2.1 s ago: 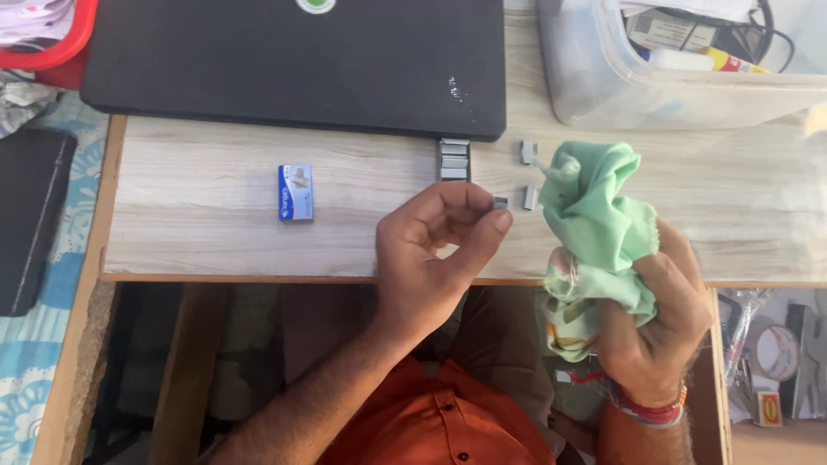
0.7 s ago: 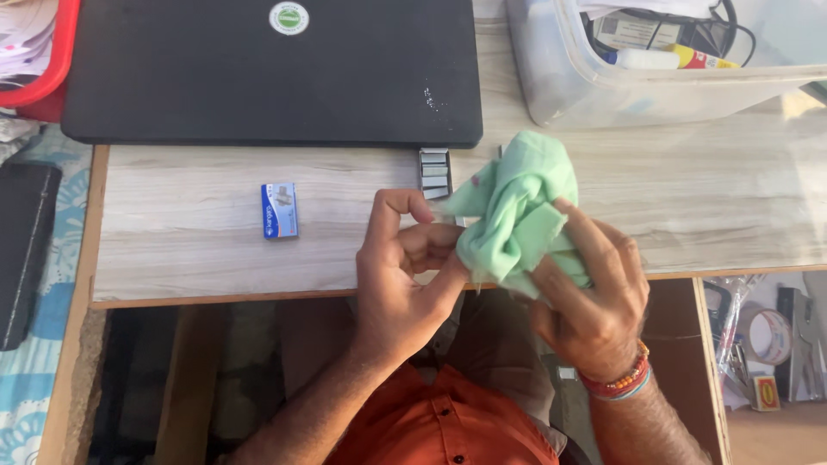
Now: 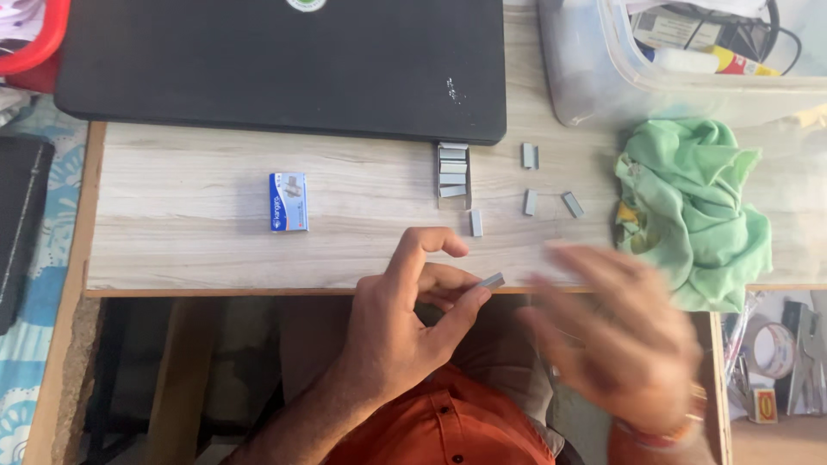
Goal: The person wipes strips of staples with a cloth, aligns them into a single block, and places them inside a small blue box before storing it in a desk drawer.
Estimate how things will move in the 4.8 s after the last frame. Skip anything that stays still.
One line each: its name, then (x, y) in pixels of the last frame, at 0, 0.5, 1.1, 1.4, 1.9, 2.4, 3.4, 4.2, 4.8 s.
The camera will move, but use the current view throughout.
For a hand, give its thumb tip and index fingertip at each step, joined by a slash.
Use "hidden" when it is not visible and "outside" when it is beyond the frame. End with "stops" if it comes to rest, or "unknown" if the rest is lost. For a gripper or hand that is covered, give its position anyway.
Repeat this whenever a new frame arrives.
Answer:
strip of staples: (491, 280) (478, 251) (451, 188) (454, 189) (454, 186) (457, 192) stops
strip of staples: (572, 204) (572, 204) (572, 204) (572, 204) (572, 204) (572, 204) (572, 204) (572, 204) (539, 245)
left hand: (481, 290)/(458, 251) (464, 261)/(445, 198) (447, 216)/(438, 161) (448, 216)/(441, 165) (449, 218)/(441, 165) (449, 217)/(437, 159) (450, 214)/(435, 157) (443, 214)/(435, 173) (456, 230)/(454, 204)
right hand: (551, 300)/(559, 265) (487, 254)/(488, 238) (462, 195)/(461, 183) (460, 195)/(465, 181) (460, 193)/(467, 172) (469, 182)/(461, 160) (632, 190)/(626, 172) (617, 204)/(619, 190) (553, 251)/(544, 247)

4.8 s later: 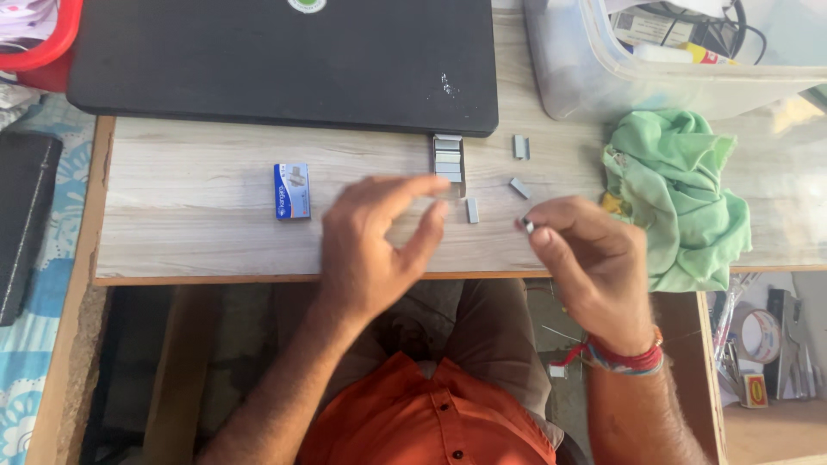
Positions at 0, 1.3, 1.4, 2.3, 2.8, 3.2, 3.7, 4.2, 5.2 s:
green cloth: (675, 196) (675, 196) (662, 183) (539, 265) (560, 258) (555, 251) (565, 271) (556, 273) (686, 198)
strip of staples: (529, 226) (466, 284) (466, 280) hidden hidden hidden hidden (522, 276) (530, 216)
left hand: (449, 211)/(446, 184) (463, 288)/(459, 264) (468, 286)/(464, 259) (528, 282)/(512, 261) (518, 281)/(513, 250) (521, 286)/(518, 256) (524, 288)/(519, 258) (526, 295)/(523, 257) (532, 321)/(530, 283)
right hand: (543, 230)/(533, 227) (664, 198)/(732, 163) (638, 196)/(700, 167) (537, 278)/(545, 235) (561, 269)/(556, 237) (554, 255)/(552, 226) (561, 279)/(559, 250) (560, 282)/(553, 254) (542, 300)/(520, 293)

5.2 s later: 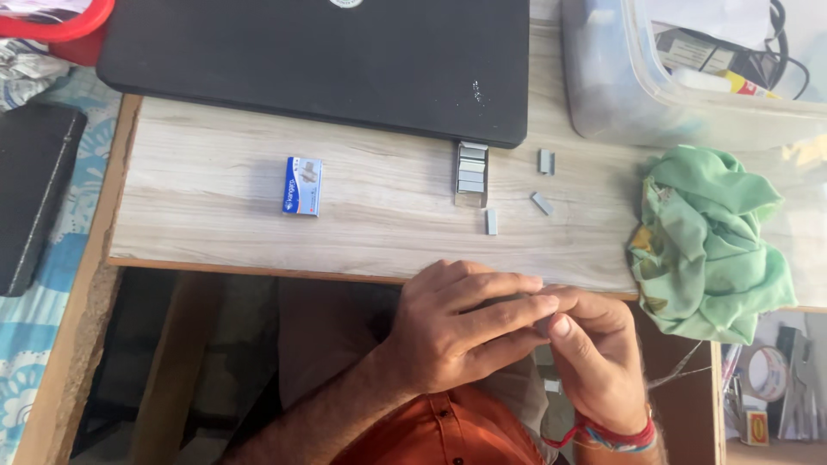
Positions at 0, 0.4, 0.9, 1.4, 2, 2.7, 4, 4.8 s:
strip of staples: (551, 236) (555, 213) (499, 171) (482, 161) (475, 167) (471, 192) (472, 206) (475, 200)
left hand: (548, 341)/(550, 303) (482, 253)/(468, 199) (468, 219)/(455, 153) (467, 215)/(454, 154) (468, 214)/(455, 156) (467, 216)/(454, 159) stops
right hand: (557, 321)/(535, 311) (552, 222)/(555, 208) (498, 180)/(497, 158) (485, 169)/(485, 149) (490, 172)/(490, 159) (493, 183)/(490, 168) (490, 207)/(475, 196) (567, 199)/(538, 177)

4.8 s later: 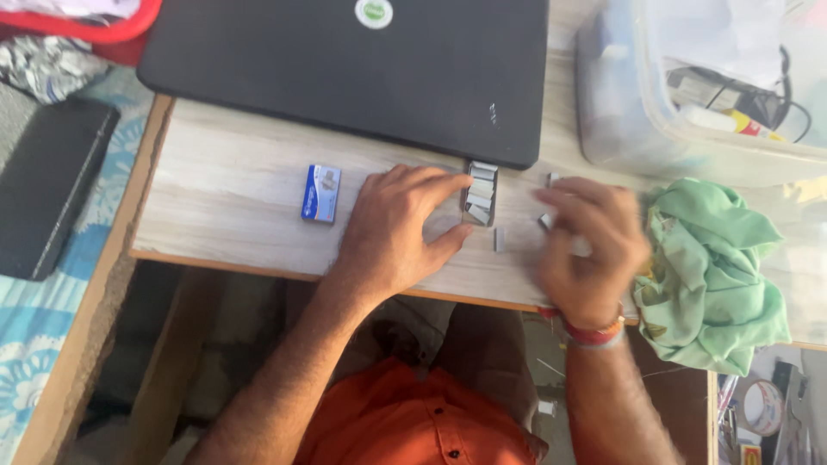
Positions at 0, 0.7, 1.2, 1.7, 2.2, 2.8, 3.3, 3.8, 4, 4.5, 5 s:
green cloth: (708, 271) (708, 271) (708, 271) (708, 271) (664, 276) (625, 252) (611, 268) (710, 261) (707, 259) (720, 273) (720, 273)
strip of staples: (547, 221) (551, 222) (558, 274) (510, 285) (554, 268) (558, 232) (548, 238) (513, 240) (499, 237) (477, 214) (476, 215)
left hand: (467, 231)/(464, 180) (468, 231)/(466, 179) (528, 299)/(524, 260) (515, 297)/(519, 284) (548, 279)/(558, 263) (550, 251)/(560, 234) (547, 251)/(551, 240) (512, 233)/(514, 235) (498, 232)/(498, 234) (476, 221)/(467, 215) (483, 225)/(486, 195)
right hand: (570, 221)/(543, 198) (561, 230)/(569, 225) (569, 280)/(561, 276) (630, 285)/(666, 261) (669, 290)/(693, 246) (610, 295)/(622, 245) (599, 285)/(620, 248) (698, 287)/(712, 245) (680, 270)/(727, 225) (509, 247)/(519, 228) (507, 232)/(512, 215)

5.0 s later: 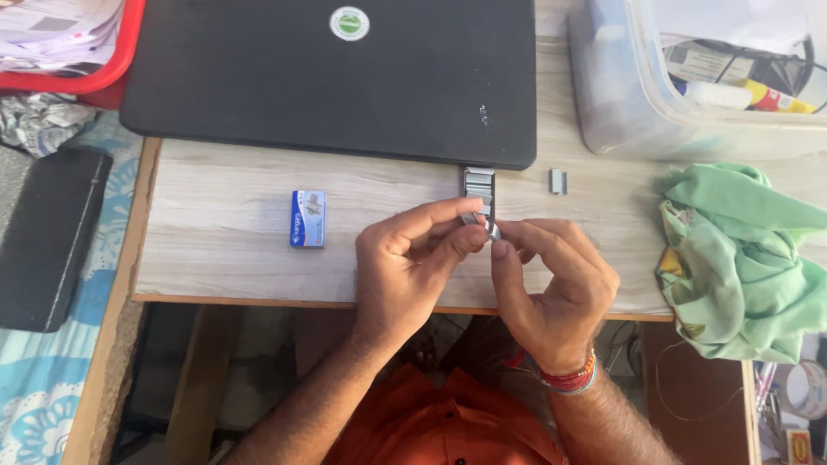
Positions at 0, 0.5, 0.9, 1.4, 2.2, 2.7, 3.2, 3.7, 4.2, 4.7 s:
strip of staples: (470, 220) (479, 225) (482, 235) (483, 231) hidden hidden hidden hidden hidden hidden
strip of staples: (492, 230) (485, 227) (487, 237) (486, 233) (513, 198) (488, 188) (485, 193) stops
left hand: (477, 230)/(478, 199) (477, 236)/(485, 208) (482, 247)/(486, 220) (484, 242)/(488, 215) (458, 216)/(456, 190) (462, 215)/(460, 190) (462, 216)/(462, 191) (464, 215)/(463, 190) (458, 216)/(457, 192) (466, 218)/(464, 194)
right hand: (503, 235)/(505, 218) (499, 236)/(500, 215) (494, 244)/(500, 225) (493, 246)/(497, 223) (519, 204)/(519, 183) (488, 197)/(488, 183) (488, 201)/(491, 182) (489, 195)/(487, 186) (645, 149)/(636, 144) (556, 186)/(566, 182)

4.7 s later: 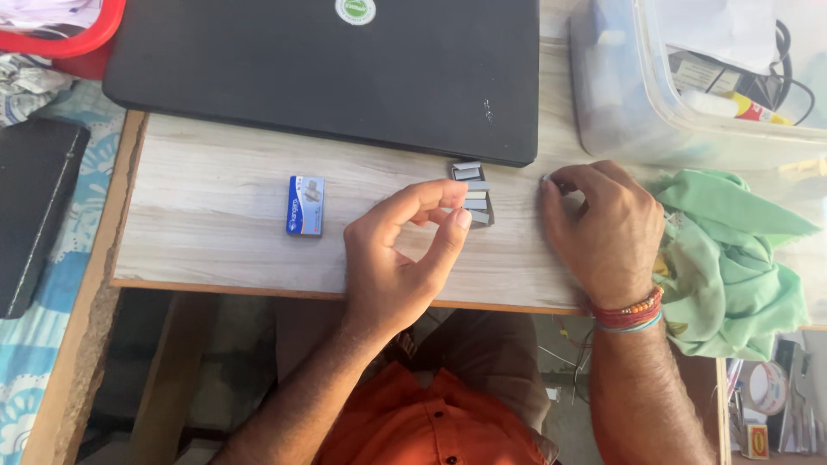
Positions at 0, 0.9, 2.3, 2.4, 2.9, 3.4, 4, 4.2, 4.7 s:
strip of staples: hidden hidden (482, 249) (486, 245) (508, 224) (530, 233) (531, 248) (526, 249) (516, 247)
strip of staples: (548, 181) (503, 220) (551, 219) (535, 234) (534, 241) (535, 231) (531, 248) (526, 249) (520, 249)
left hand: (462, 213)/(460, 189) (504, 243)/(506, 197) (491, 262)/(485, 245) (494, 243)/(493, 234) (507, 237)/(512, 202) (528, 250)/(522, 231) (531, 268)/(528, 238) (526, 267)/(525, 240) (514, 264)/(514, 242)
right hand: (547, 185)/(556, 181) (514, 227)/(512, 209) (555, 227)/(552, 214) (547, 240)/(540, 226) (549, 238)/(536, 219) (551, 236)/(558, 214) (539, 262)/(544, 250) (535, 263)/(541, 252) (518, 265)/(537, 251)

